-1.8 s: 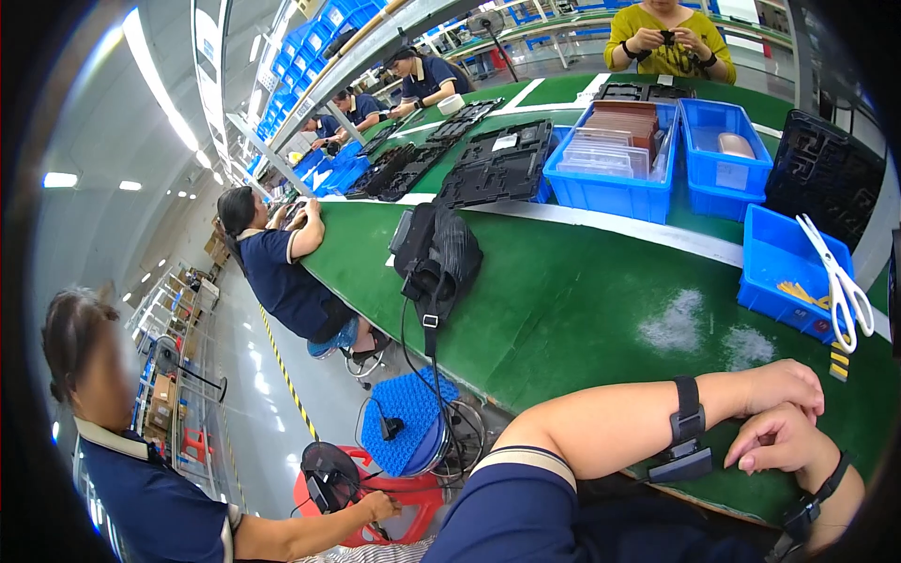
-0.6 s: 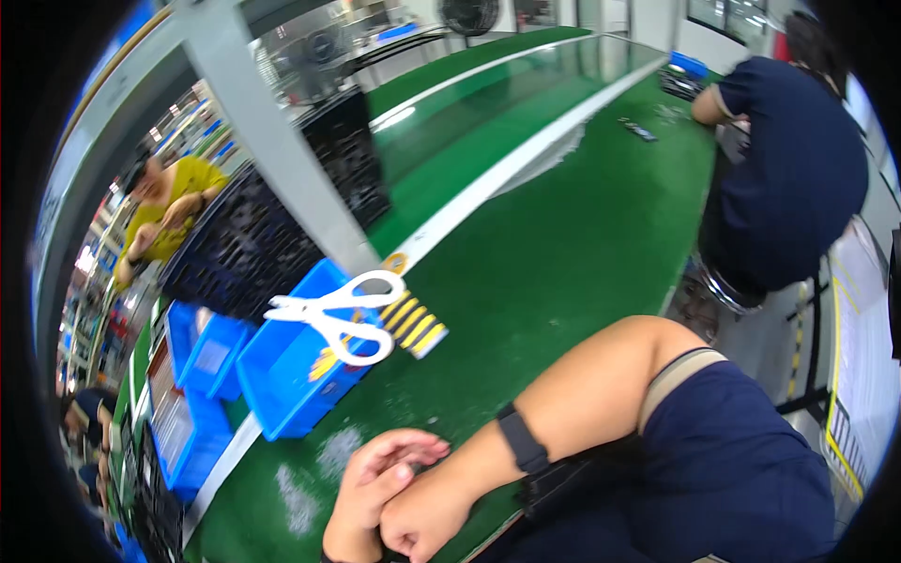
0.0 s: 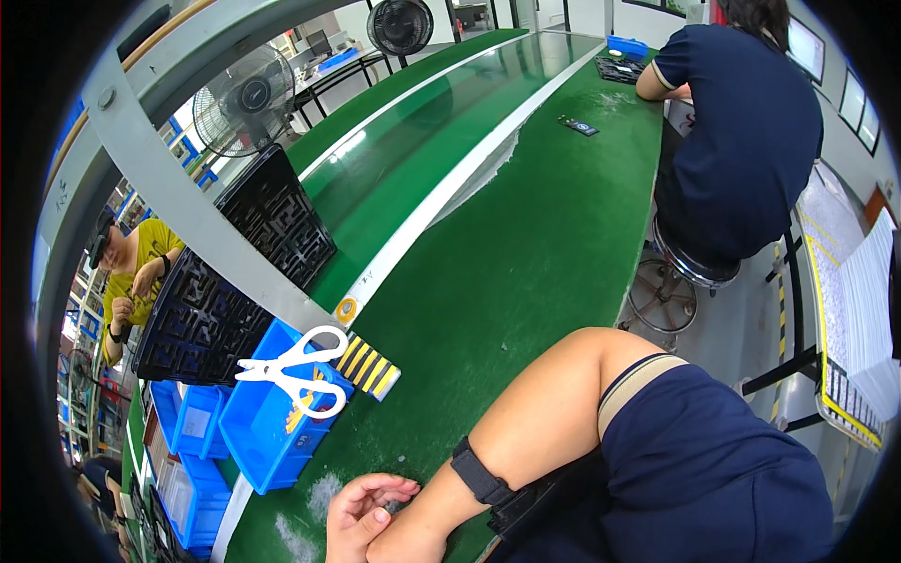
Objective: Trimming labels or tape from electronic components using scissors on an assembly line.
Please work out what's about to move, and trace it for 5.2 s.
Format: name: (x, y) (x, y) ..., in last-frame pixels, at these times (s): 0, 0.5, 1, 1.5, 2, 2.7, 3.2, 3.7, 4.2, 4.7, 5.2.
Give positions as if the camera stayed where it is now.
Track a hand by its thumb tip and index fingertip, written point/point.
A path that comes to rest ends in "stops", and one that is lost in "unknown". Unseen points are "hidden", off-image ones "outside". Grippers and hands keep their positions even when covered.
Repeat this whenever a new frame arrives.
white scissors: (290, 372) (290, 372) (290, 372) (290, 372) (290, 372) (302, 368) (335, 452) (324, 459) (322, 456) stops
black phone battery with flex cable: (580, 127) (580, 127) (590, 127) (529, 164) (280, 505) (247, 502) (252, 498) (261, 494) stops
left hand: (388, 511)/(396, 481) (376, 498)/(383, 479) (405, 500)/(410, 479) (400, 482)/(407, 463) (285, 481)/(299, 464) (255, 473)/(270, 469) (258, 475)/(270, 466) (265, 471)/(279, 462) (266, 470)/(280, 462) unknown
right hand: outside (414, 462)/(414, 450) (591, 131)/(602, 126) (536, 168)/(534, 164) (310, 486)/(323, 487) (342, 385)/(325, 340) (381, 491)/(352, 449) (371, 504)/(351, 452) (375, 502)/(344, 447) (378, 496)/(343, 445) (379, 488)/(345, 442)

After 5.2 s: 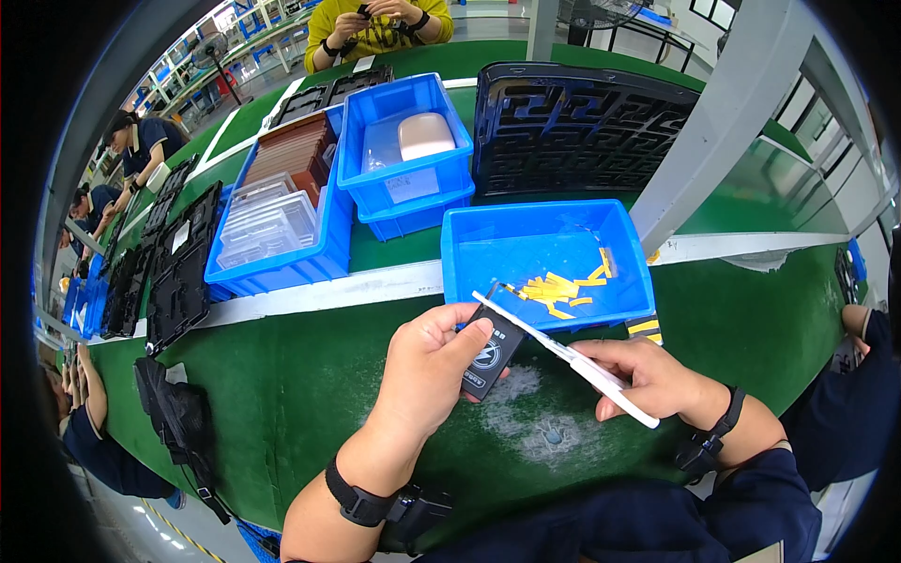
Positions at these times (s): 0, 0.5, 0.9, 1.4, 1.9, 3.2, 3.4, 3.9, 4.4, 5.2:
white scissors: (566, 355) (567, 355) (566, 353) (565, 354) (566, 354) (564, 352) (564, 352) (587, 349) (612, 256) (623, 261)
black phone battery with flex cable: (489, 356) (488, 356) (490, 355) (497, 360) (498, 362) (503, 365) (500, 362) (488, 349) (494, 351) (545, 401)
left hand: (487, 319)/(496, 319) (490, 320)/(495, 319) (492, 320)/(497, 320) (498, 330)/(503, 322) (497, 330)/(505, 324) (504, 333)/(513, 327) (500, 331)/(508, 325) (490, 318)/(497, 314) (493, 318)/(501, 311) (543, 385)/(545, 364)
right hand: (588, 425)/(569, 354) (587, 419)/(571, 353) (585, 418)/(572, 351) (581, 421)/(569, 354) (582, 418)/(569, 353) (579, 420)/(568, 355) (580, 420)/(569, 354) (603, 425)/(588, 351) (647, 305)/(653, 253) (581, 378)/(584, 367)

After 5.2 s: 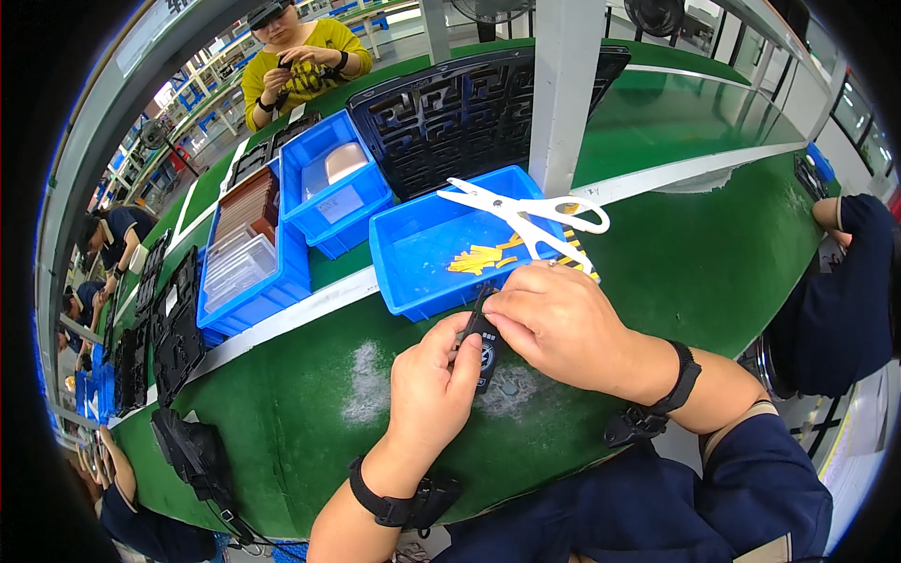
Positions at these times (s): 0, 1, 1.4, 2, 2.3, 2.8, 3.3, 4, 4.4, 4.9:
black phone battery with flex cable: (479, 352) (480, 352) (483, 356) (473, 353) (474, 353) (476, 353) (489, 356) (478, 353) (532, 320) (646, 238)
left hand: (475, 338)/(475, 321) (469, 339)/(470, 324) (478, 345)/(477, 326) (463, 338)/(465, 320) (464, 342)/(466, 323) (465, 343)/(466, 323) (477, 349)/(477, 335) (468, 344)/(468, 330) (487, 345)/(475, 318) (487, 359)/(479, 335)
right hand: (502, 322)/(501, 311) (512, 320)/(511, 314) (514, 329)/(515, 321) (501, 316)/(494, 323) (501, 320)/(498, 328) (501, 320)/(506, 322) (502, 326)/(502, 332) (501, 331)/(497, 318) (555, 292)/(547, 281) (653, 218)/(651, 211)

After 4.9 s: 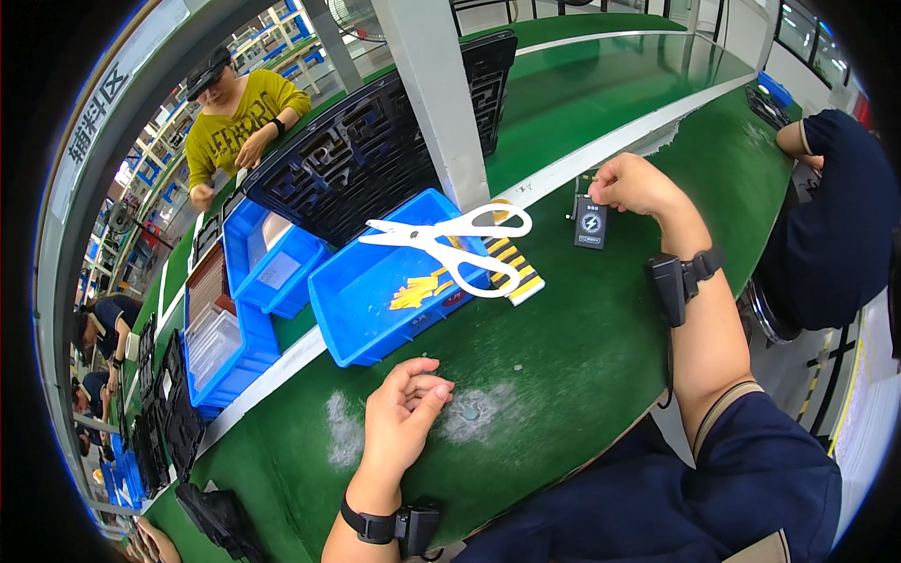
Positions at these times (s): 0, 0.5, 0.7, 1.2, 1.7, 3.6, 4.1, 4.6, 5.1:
white scissors: (443, 242) (442, 240) (436, 243) (455, 262) (433, 310) (436, 331) (438, 328) (446, 280) (435, 235)
left hand: (443, 388)/(433, 365) (444, 389)/(442, 370) (445, 391)/(443, 371) (429, 383)/(426, 365) (392, 370)/(375, 341) (388, 339)/(385, 325) (377, 335)/(371, 319) (359, 331)/(353, 327) (364, 331)/(360, 333)
right hand: (595, 198)/(592, 191) (493, 248)/(491, 231) (476, 285)/(468, 260) (495, 302)/(485, 248) (454, 317)/(450, 348) (487, 362)/(474, 308) (489, 360)/(477, 302) (495, 316)/(485, 259) (476, 273)/(473, 228)

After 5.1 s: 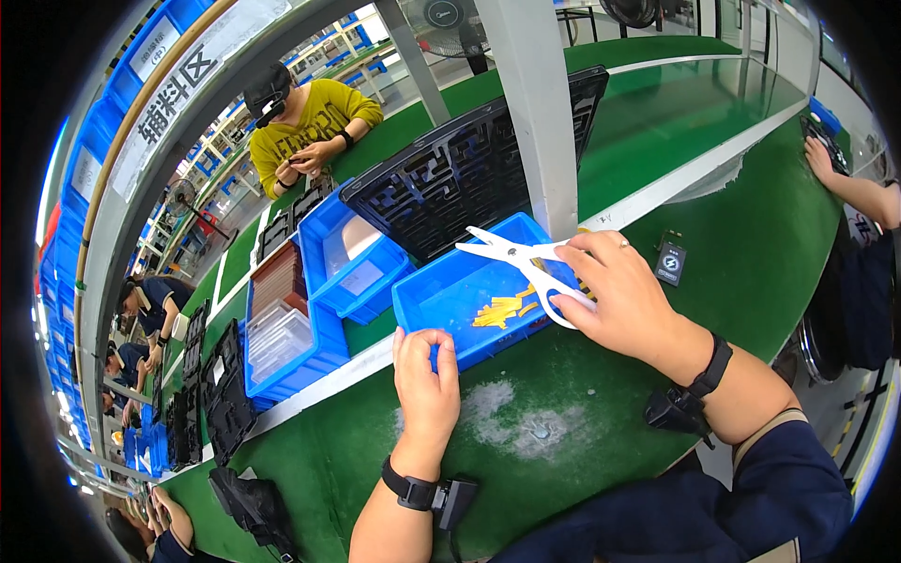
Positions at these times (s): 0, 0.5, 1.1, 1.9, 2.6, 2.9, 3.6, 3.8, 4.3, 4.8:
right hand: (565, 298)/(566, 255) (656, 355)/(613, 222) unknown

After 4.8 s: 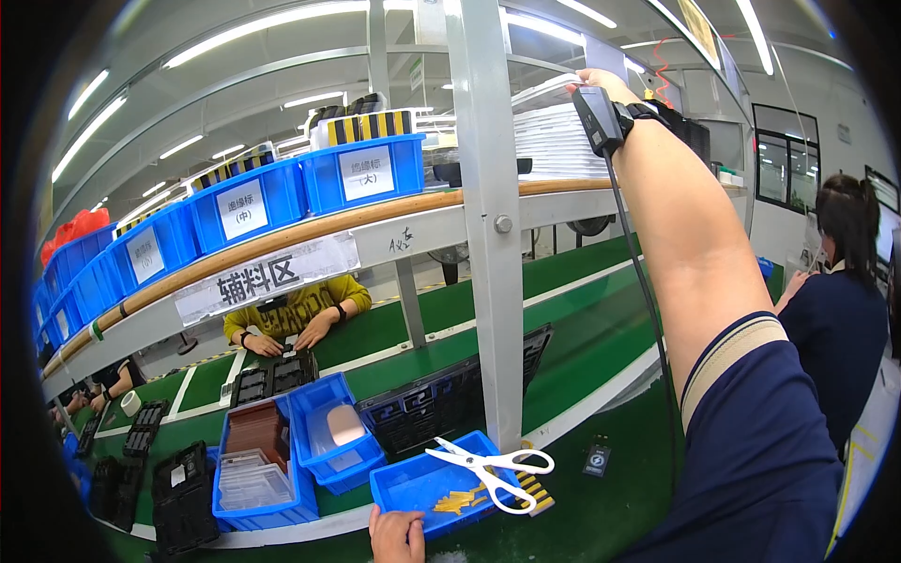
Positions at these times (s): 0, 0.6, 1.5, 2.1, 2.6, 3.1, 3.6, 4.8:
white plastic component tray: (549, 89) (554, 89) (579, 87) (621, 72) (769, 119) (779, 282) (691, 421) (624, 483)
left hand: (415, 525)/(415, 517) (416, 525)/(416, 519) (414, 523)/(415, 516) (413, 521)/(415, 515) (408, 518)/(408, 510) (402, 516)/(400, 509) (390, 514)/(391, 508) (425, 520)/(422, 513)
right hand: (583, 72)/(577, 77) (579, 73)/(581, 79) (620, 78)/(612, 93) (656, 87)/(646, 87) (785, 181)/(757, 159) (851, 367)/(826, 333) (798, 486)/(776, 458) (754, 518)/(732, 493)

